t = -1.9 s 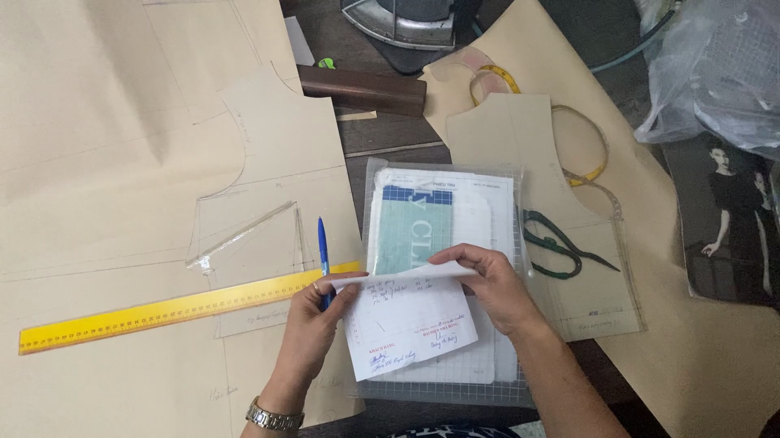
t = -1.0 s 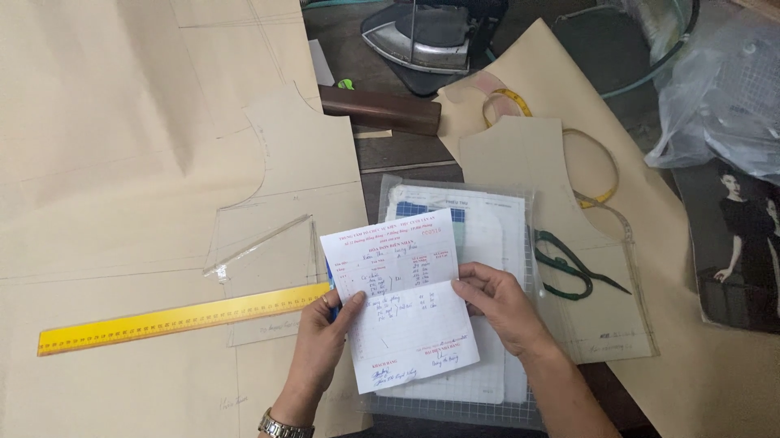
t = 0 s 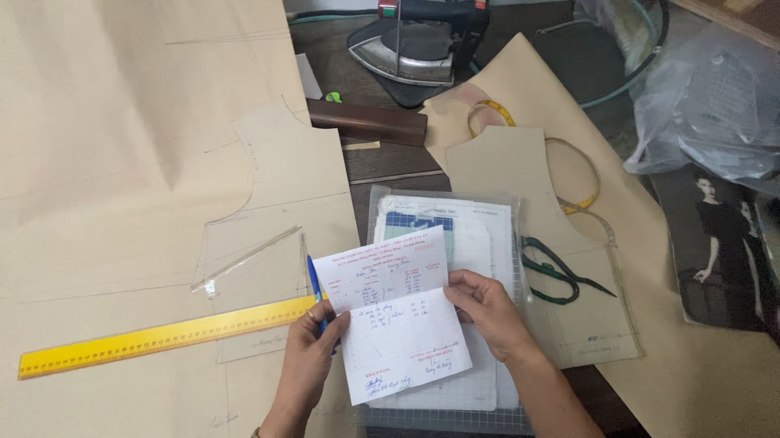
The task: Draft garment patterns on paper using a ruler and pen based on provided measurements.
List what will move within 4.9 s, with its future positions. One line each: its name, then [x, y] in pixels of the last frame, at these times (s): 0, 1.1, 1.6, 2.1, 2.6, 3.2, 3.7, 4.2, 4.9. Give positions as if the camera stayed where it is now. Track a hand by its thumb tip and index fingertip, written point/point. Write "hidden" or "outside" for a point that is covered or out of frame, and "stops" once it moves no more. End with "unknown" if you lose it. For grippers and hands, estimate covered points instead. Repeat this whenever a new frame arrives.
folded handwritten measurement slip: [391, 314] [279, 252] stops
blue ballpoint pen: [316, 290] [257, 271] [466, 269] [412, 244] [368, 239] [359, 243] stops
clear plastic document folder: [473, 258] [473, 258] [513, 296] [507, 295] [483, 293] [479, 301] [472, 303] [463, 307] [456, 311]
left hand: [348, 317]/[356, 307] [288, 314]/[301, 284] [471, 315]/[475, 290] [431, 285]/[432, 267] [396, 277]/[400, 260] [386, 280]/[396, 265] stops
right hand: [444, 289]/[434, 284] [496, 319]/[523, 283] [520, 305]/[513, 292] [566, 318]/[570, 282] [512, 292]/[506, 276] [482, 307]/[499, 262] [485, 306]/[493, 265] [486, 301]/[491, 269] [488, 298]/[497, 270]

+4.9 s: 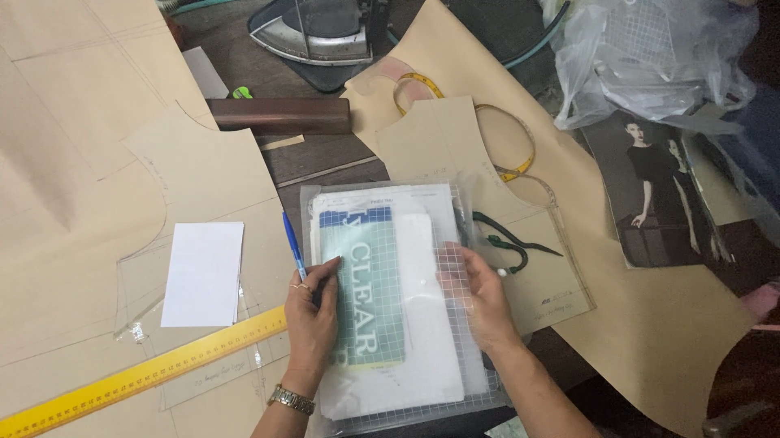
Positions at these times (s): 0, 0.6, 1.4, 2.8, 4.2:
folded handwritten measurement slip: [204, 274] [204, 274] [204, 274] [204, 274] [495, 252]
blue ballpoint pen: [295, 248] [352, 252] [357, 205] outside [363, 242]
clear plastic document folder: [399, 304] [399, 302] [384, 289] [388, 303] [402, 300]
white lined paper: hidden [445, 310] [434, 300] [139, 301] [139, 301]
left hand: [332, 280]/[339, 262] [372, 289]/[378, 265] [388, 257]/[387, 222] [60, 311]/[24, 304] [384, 289]/[386, 265]
right hand: [438, 278]/[446, 246] [451, 276]/[458, 287] [485, 272]/[487, 278] [387, 263]/[375, 263] [507, 252]/[495, 252]

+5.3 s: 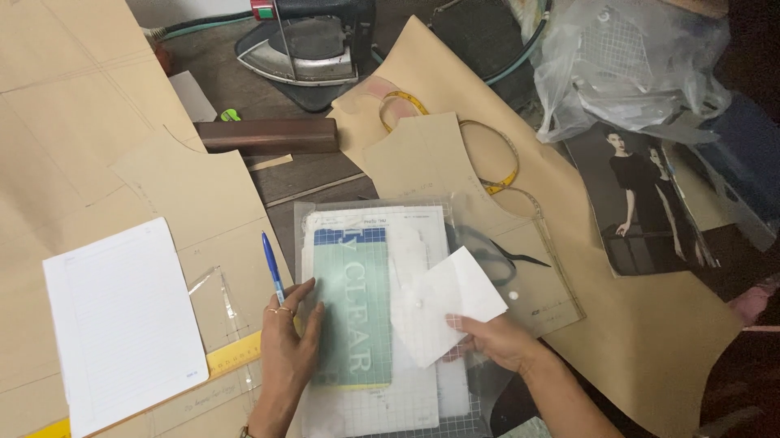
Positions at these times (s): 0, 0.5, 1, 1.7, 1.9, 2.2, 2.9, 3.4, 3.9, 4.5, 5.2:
folded handwritten measurement slip: [450, 305] [437, 288] [438, 326] [420, 311] [395, 326] [381, 309] [355, 275] stops
blue ballpoint pen: [273, 270] [274, 269] [277, 266] [277, 267] [276, 267] [272, 271] [388, 259] [393, 256] [388, 250] stops
left hand: [319, 305]/[313, 282] [318, 304]/[315, 282] [317, 304]/[315, 283] [317, 304]/[317, 285] [315, 304]/[317, 284] [314, 307]/[314, 284] [400, 309]/[406, 287] [406, 289]/[413, 279] [414, 294]/[403, 300] [407, 300]/[401, 298] [408, 297]/[400, 296]
right hand: [448, 319]/[438, 305] [439, 304]/[444, 277] [446, 344]/[433, 307] [429, 324]/[416, 295] [401, 336]/[387, 309] [413, 308]/[413, 285] [462, 326]/[483, 287] [422, 329]/[427, 311] [426, 315]/[424, 316] [424, 302]/[431, 302] [422, 298]/[427, 305]

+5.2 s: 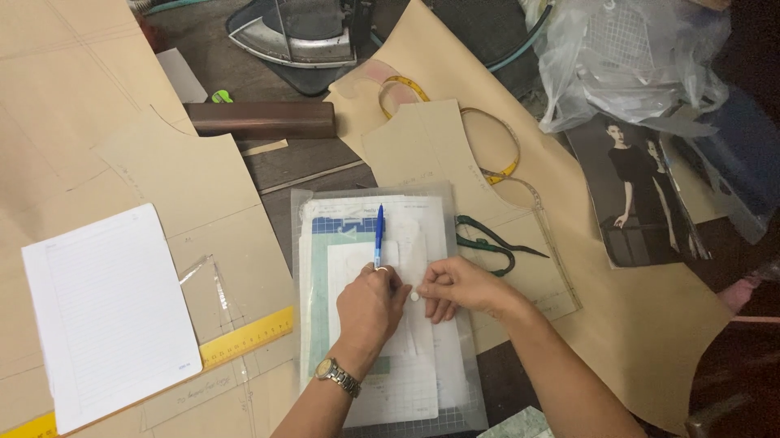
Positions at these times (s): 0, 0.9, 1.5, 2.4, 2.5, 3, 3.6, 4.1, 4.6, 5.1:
folded handwritten measurement slip: [347, 268] [347, 268] [347, 268] [356, 304] [356, 303] [493, 234] [743, 112] hidden hidden hidden
blue ballpoint pen: [379, 240] [383, 239] [384, 237] [249, 288] [248, 287] [359, 164] [297, 244] [281, 293] [266, 369] [229, 394]
clear plastic document folder: [385, 308] [386, 308] [388, 304] [379, 306] [377, 305] [478, 263] outside [144, 325] stops
left hand: [403, 291]/[395, 290] [406, 287]/[398, 288] [408, 287]/[399, 288] [288, 293]/[292, 283] [289, 294]/[294, 283] [414, 205]/[405, 184] [334, 284]/[344, 260] [300, 341]/[318, 342] outside [131, 426]/[144, 420]
right hand: [418, 292]/[422, 299] [420, 294]/[426, 296] [419, 295]/[429, 296] [430, 296]/[461, 289] [429, 301]/[433, 296] [549, 286]/[533, 271] [757, 158]/[750, 151] [665, 267]/[649, 271] [263, 400]/[238, 376] [215, 396]/[211, 363]

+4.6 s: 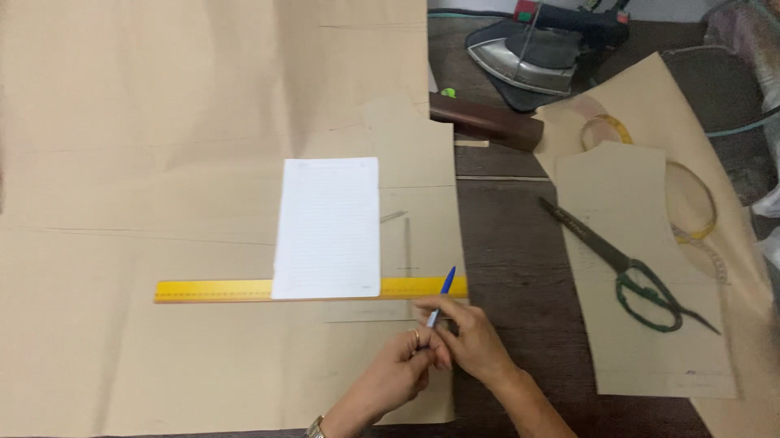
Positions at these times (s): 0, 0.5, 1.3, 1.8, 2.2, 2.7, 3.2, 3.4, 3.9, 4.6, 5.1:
blue ballpoint pen: [440, 299] [406, 318] [459, 312] [456, 314] [456, 314] [456, 315] [459, 317] [451, 285] [393, 229] [459, 260] [539, 280]
white lined paper: [328, 227] [328, 227] [328, 227] [328, 227] [300, 244] [315, 236] [321, 233] [319, 233] [315, 237] [408, 262] [486, 272]
long yellow ruler: [266, 290] [266, 290] [266, 290] [266, 290] [266, 290] [266, 290] [266, 290] [266, 290] [266, 290] [284, 314] [282, 315]
left hand: [429, 355]/[440, 363] [308, 345]/[314, 344] [264, 346]/[268, 347] [239, 286]/[238, 281] [242, 278]/[249, 281] [265, 271]/[277, 273] [273, 263]/[272, 265] [272, 265]/[267, 267] [273, 268]/[271, 269] [311, 316]/[316, 304] [298, 326]/[289, 299]
right hand: [431, 327]/[417, 303] [392, 320]/[393, 291] [446, 310]/[447, 290] [444, 311]/[442, 294] [445, 312]/[442, 294] [445, 313]/[442, 294] [446, 314]/[444, 295] [433, 281]/[435, 274] [383, 239]/[384, 223] [444, 256]/[449, 247] [525, 270]/[529, 268]

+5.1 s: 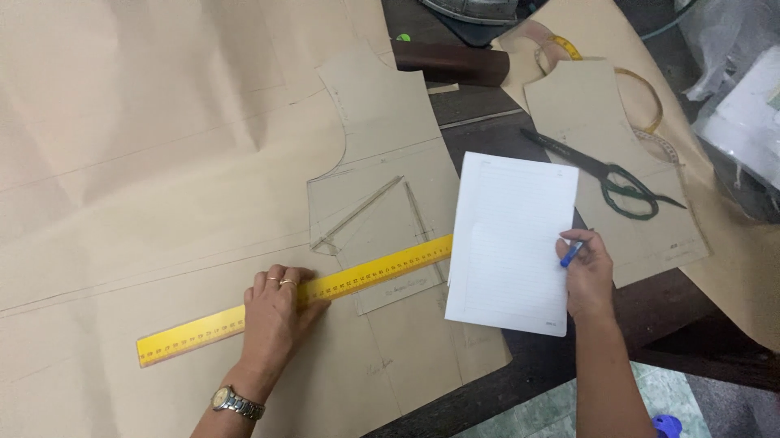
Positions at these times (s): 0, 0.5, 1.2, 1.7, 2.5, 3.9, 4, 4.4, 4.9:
blue ballpoint pen: [573, 252] [596, 255] [583, 268] [471, 267] [523, 267] [519, 286] [519, 285] [519, 285] [512, 279]
white lined paper: [512, 243] [533, 253] [514, 300] [519, 301] [562, 307] [567, 301] stops
left hand: [323, 302]/[312, 275] [321, 299]/[314, 279] [314, 286]/[308, 283] [315, 285]/[309, 286] [315, 289]/[300, 299] [314, 293]/[304, 304] [314, 292]/[304, 304] [316, 293]/[304, 305] [322, 295]/[307, 300]
right hand: [558, 241]/[562, 239] [584, 249]/[582, 248] [567, 273]/[567, 263] [442, 278]/[452, 252] [504, 266]/[508, 253] [501, 276]/[501, 262] [502, 277]/[502, 263] [502, 277]/[501, 263] [495, 277]/[494, 266]

